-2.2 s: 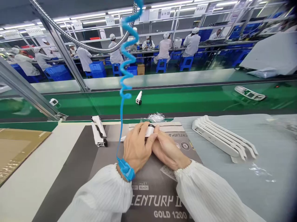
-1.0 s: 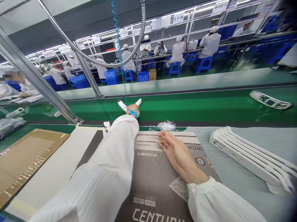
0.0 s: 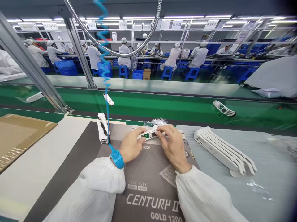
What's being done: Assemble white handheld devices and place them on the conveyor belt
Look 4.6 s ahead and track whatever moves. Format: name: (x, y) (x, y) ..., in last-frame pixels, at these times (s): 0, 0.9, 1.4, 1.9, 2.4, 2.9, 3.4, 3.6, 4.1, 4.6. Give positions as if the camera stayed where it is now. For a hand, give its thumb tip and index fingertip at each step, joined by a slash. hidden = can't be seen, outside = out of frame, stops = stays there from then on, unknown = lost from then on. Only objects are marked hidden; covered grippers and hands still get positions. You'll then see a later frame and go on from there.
white device body with circuit board: (148, 134) (135, 123) (146, 123) (152, 128) (155, 128) (154, 130) (165, 141) (153, 130) (148, 133) (121, 101)
white plastic cover: hidden (205, 137) (154, 129) (154, 131) (156, 133) (155, 132) (166, 144) (153, 133) (149, 133) (122, 101)
left hand: (145, 139)/(150, 133) (142, 126)/(140, 128) (145, 126)/(147, 124) (152, 135)/(152, 128) (155, 134)/(153, 130) (155, 134)/(153, 131) (163, 148)/(155, 144) (156, 136)/(150, 124) (147, 133)/(144, 129) (124, 104)/(122, 105)
right hand: (157, 132)/(156, 132) (208, 144)/(212, 151) (153, 124)/(151, 127) (155, 129)/(150, 126) (164, 123)/(153, 122) (162, 124)/(153, 122) (172, 122)/(167, 130) (161, 124)/(153, 125) (160, 124)/(156, 126) (154, 128)/(154, 126)

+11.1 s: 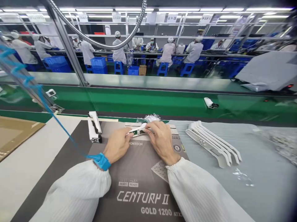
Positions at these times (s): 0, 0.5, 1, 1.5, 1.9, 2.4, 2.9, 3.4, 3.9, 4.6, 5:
white device body with circuit board: (138, 130) (126, 121) (128, 121) (128, 121) (122, 114) (141, 125) (143, 127) (146, 128) (155, 135) (136, 129) (117, 99)
white plastic cover: hidden hidden (200, 133) (143, 140) (136, 125) (143, 129) (147, 131) (150, 133) (159, 139) (139, 131) (118, 100)
left hand: (132, 133)/(136, 133) (128, 122)/(128, 129) (134, 124)/(131, 125) (136, 128)/(131, 125) (118, 116)/(121, 117) (140, 131)/(139, 124) (143, 135)/(144, 128) (147, 138)/(146, 128) (157, 149)/(146, 141) (138, 134)/(135, 128) (114, 104)/(115, 102)
right hand: (145, 127)/(145, 128) (157, 117)/(156, 120) (200, 138)/(204, 142) (140, 138)/(138, 137) (144, 128)/(145, 121) (146, 127)/(144, 121) (144, 126)/(143, 121) (157, 116)/(149, 117) (160, 118)/(156, 128) (149, 120)/(144, 122) (148, 122)/(146, 123)

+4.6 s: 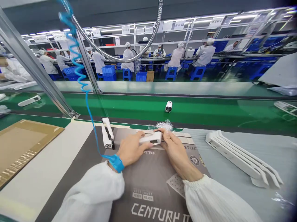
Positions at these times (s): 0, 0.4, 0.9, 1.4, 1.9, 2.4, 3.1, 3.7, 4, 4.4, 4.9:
white device body with circuit board: (151, 139) (130, 107) (83, 106) stops
white device body with circuit board: (168, 107) (168, 107) (168, 107) (143, 106) (135, 138) (127, 129) (130, 129) (131, 129) (132, 129) (136, 131) (143, 128)
white plastic cover: (152, 140) (129, 107) hidden hidden hidden hidden hidden hidden hidden hidden hidden
white plastic cover: hidden hidden hidden hidden hidden hidden (217, 141) (225, 144) (227, 148) (151, 150) (154, 137)
left hand: (151, 142)/(147, 136) (126, 111)/(126, 109) (138, 138)/(140, 136) (136, 133)/(137, 128) (145, 138)/(150, 135) (133, 129)/(135, 129) (140, 129)/(137, 128) (141, 130)/(141, 131) (141, 130)/(140, 129) (147, 135)/(142, 134) (144, 132)/(144, 126)
right hand: (164, 129)/(157, 131) (161, 131)/(159, 132) (161, 119)/(159, 118) (152, 104)/(149, 102) (156, 132)/(154, 129) (165, 125)/(164, 128) (224, 148)/(225, 148) (227, 152)/(227, 156) (235, 148)/(226, 141) (152, 153)/(146, 141) (160, 138)/(158, 132)

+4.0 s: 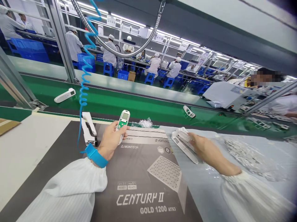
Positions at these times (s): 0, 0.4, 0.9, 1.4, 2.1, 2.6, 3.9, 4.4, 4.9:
white device body with circuit board: (123, 123) (126, 126) (134, 123) (149, 130) (156, 136) (147, 134) (62, 92) stops
white device body with circuit board: (189, 112) (189, 112) (189, 112) (189, 112) (189, 112) (189, 112) (189, 112) (151, 104) (141, 131)
white plastic cover: (187, 139) (138, 143) (140, 132) (144, 134) (149, 140) (142, 138) hidden hidden hidden
left hand: (129, 125)/(127, 125) (133, 130)/(128, 130) (131, 128)/(131, 122) (142, 136)/(140, 130) (146, 145)/(141, 140) (146, 140)/(145, 129) (124, 133)/(125, 128) (125, 133)/(126, 132) (143, 136)/(141, 133)
right hand: (191, 139)/(186, 135) (139, 146)/(133, 136) (146, 133)/(143, 128) (149, 131)/(145, 126) (160, 124)/(153, 131) (148, 129)/(144, 129) (151, 120)/(150, 119) (153, 109)/(152, 106) (145, 116)/(144, 116)

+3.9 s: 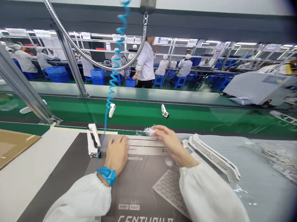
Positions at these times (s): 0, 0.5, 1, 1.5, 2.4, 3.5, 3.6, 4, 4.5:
white device body with circuit board: (165, 111) (157, 112) (139, 143) (134, 145) (122, 136) (128, 136) (130, 133) (137, 139) (140, 140)
white plastic cover: hidden hidden hidden hidden hidden (172, 143) (150, 145) (140, 143) (142, 143)
left hand: (127, 144)/(129, 138) (127, 144)/(130, 142) (143, 148)/(143, 144) (139, 152)/(141, 153) (129, 135)/(129, 141) (130, 134)/(134, 142) (130, 136)/(135, 139) (138, 145)/(138, 138) (141, 145)/(141, 137)
right hand: (155, 128)/(154, 127) (159, 115)/(158, 112) (145, 126)/(144, 126) (144, 140)/(142, 142) unknown

